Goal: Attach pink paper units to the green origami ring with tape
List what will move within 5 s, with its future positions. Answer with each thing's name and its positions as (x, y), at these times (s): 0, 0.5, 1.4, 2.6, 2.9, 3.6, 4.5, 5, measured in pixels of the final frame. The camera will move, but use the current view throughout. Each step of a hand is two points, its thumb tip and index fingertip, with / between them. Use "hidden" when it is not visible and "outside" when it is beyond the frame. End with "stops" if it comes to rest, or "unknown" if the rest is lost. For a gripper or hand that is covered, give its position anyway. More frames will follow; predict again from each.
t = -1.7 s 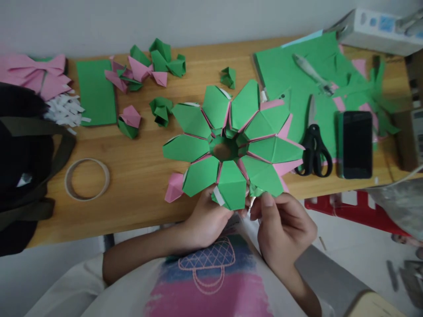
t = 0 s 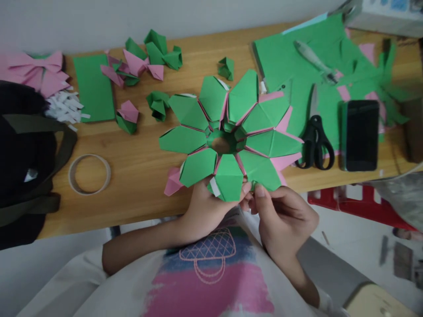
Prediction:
green and pink origami ring: (227, 141) (227, 142) (227, 141) (229, 140) (228, 141) (221, 139) (204, 143) (207, 143)
left hand: (257, 187)/(244, 197) (252, 187)/(245, 187) (251, 186)/(248, 191) (254, 185)/(245, 202) (253, 184)/(243, 204) (245, 181)/(236, 195) (208, 191)/(208, 182) (162, 194)/(168, 194)
right hand: (252, 188)/(255, 205) (251, 189)/(255, 206) (252, 189)/(253, 202) (256, 195)/(256, 198) (255, 196)/(257, 200) (267, 190)/(255, 198) (225, 187)/(212, 188) (227, 187)/(215, 187)

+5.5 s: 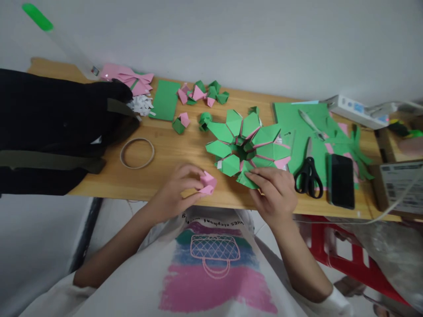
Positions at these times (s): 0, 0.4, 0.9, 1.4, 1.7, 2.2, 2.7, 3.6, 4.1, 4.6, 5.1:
green and pink origami ring: (245, 148) (245, 146) (245, 147) (244, 150) (246, 155) (246, 155) (247, 152) (253, 131) (258, 133) (262, 131) (263, 132)
folded pink paper unit: (208, 183) (214, 190) (219, 193) (222, 196) (230, 204) (231, 200) (231, 186) (216, 178) (228, 177) (230, 175) (234, 177)
left hand: (204, 190)/(206, 193) (219, 195)/(210, 191) (218, 204)/(211, 181) (218, 206)/(214, 192) (228, 213)/(219, 195) (223, 198)/(231, 197) (227, 175)/(236, 179) (212, 179)/(230, 161) (217, 172)/(240, 167) (226, 171)/(236, 166) (225, 173)/(238, 167)
right hand: (252, 180)/(245, 177) (252, 176)/(245, 174) (250, 180)/(244, 176) (244, 188)/(242, 176) (246, 205)/(239, 200) (235, 207)/(234, 214) (248, 184)/(244, 178) (256, 175)/(252, 172) (254, 174)/(251, 170) (253, 177)/(250, 171) (252, 178)/(247, 172)

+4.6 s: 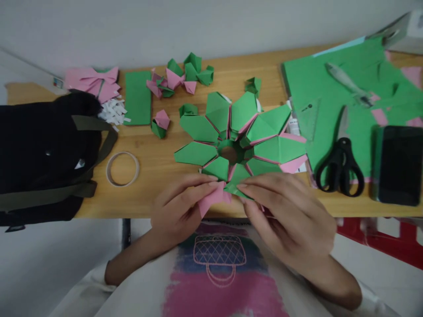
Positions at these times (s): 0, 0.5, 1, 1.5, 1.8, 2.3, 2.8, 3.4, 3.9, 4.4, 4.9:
green and pink origami ring: (237, 146) (240, 148) (240, 152) (242, 151) (242, 149) (244, 152) (233, 160) (227, 165) (233, 178) (233, 160) (229, 159)
folded pink paper unit: (214, 197) (220, 200) (227, 203) (229, 206) (226, 204) (233, 214) (235, 208) (237, 205) (239, 204) (248, 198) (255, 199)
left hand: (210, 191)/(219, 186) (209, 192)/(222, 188) (217, 199)/(230, 193) (219, 203)/(235, 195) (217, 202)/(231, 194) (226, 208)/(236, 202) (225, 193)/(242, 188) (227, 186)/(251, 168) (216, 203)/(221, 187) (211, 179)/(222, 176) (240, 197)/(238, 181)
right hand: (245, 198)/(239, 193) (244, 200)/(236, 193) (244, 201)/(236, 195) (248, 208)/(234, 197) (248, 207)/(239, 195) (250, 213)/(236, 207) (249, 205)/(239, 198) (245, 198)/(237, 194) (262, 211)/(305, 178) (266, 188)/(250, 177) (254, 194)/(249, 192)

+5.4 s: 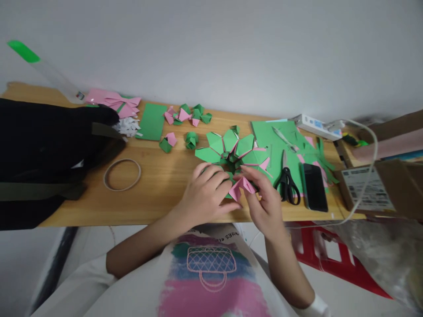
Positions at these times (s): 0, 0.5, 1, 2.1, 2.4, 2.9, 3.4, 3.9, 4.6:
green and pink origami ring: (231, 160) (231, 160) (234, 161) (231, 151) (235, 153) (236, 151) stops
folded pink paper unit: (242, 187) (243, 183) (243, 187) (252, 170) (254, 180) (251, 177) (254, 176) stops
left hand: (239, 198)/(231, 188) (235, 193)/(231, 194) (229, 182)/(230, 188) (243, 171)/(243, 176) (240, 176)/(242, 180) (241, 171)/(247, 174) (243, 170)/(248, 170) (240, 169)/(245, 165) (243, 168)/(248, 164)
right hand: (245, 188)/(240, 168) (248, 183)/(245, 167) (241, 190)/(241, 175) (256, 169)/(253, 173) (260, 183)/(256, 179) (256, 183)/(252, 177) (266, 177)/(260, 172) (253, 167)/(248, 173) (252, 168)/(249, 173)

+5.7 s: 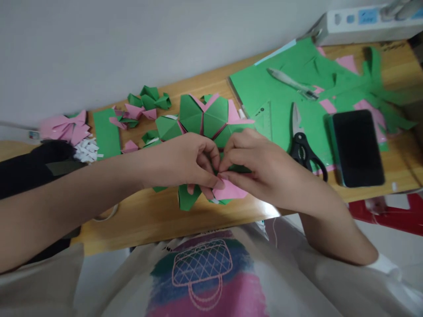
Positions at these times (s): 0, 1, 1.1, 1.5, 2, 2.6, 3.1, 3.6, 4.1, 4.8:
green and pink origami ring: (205, 148) (184, 152) (182, 153) (180, 155) (184, 156) (187, 156) (188, 155) (184, 156) stops
left hand: (228, 189)/(220, 175) (224, 185)/(224, 158) (223, 187)/(225, 159) (221, 189)/(226, 159) (222, 190)/(226, 162) (228, 192)/(226, 166) (226, 189)/(227, 169) (226, 188)/(229, 162) (222, 192)/(224, 164) (221, 190)/(226, 170)
right hand: (222, 172)/(222, 179) (220, 173)/(218, 179) (221, 174)/(220, 181) (225, 176)/(222, 182) (229, 176)/(220, 187) (230, 175)/(223, 190) (230, 176)/(221, 193) (225, 177)/(225, 193) (222, 175)/(218, 186) (225, 181)/(222, 190)

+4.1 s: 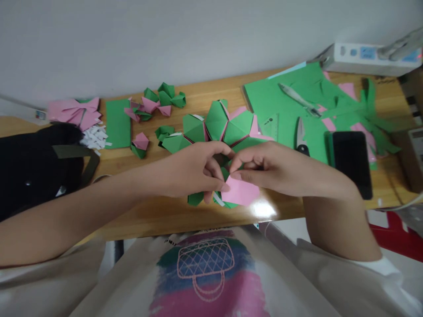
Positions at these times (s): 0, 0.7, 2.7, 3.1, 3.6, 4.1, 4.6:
folded pink paper unit: (240, 192) (241, 192) (238, 201) stops
thin roll of tape: (102, 180) (102, 180) (19, 235) (43, 308) (70, 234) (108, 221) (122, 236)
black-handled scissors: (302, 146) (302, 146) (302, 159) (313, 170) hidden (269, 220) (280, 210)
left hand: (235, 189)/(236, 165) (234, 188)/(239, 170) (84, 210)/(99, 215) (49, 285)/(57, 266) unknown
right hand: (235, 174)/(230, 184) (238, 179)/(233, 188) (300, 179)/(309, 176) (313, 179)/(312, 190) unknown

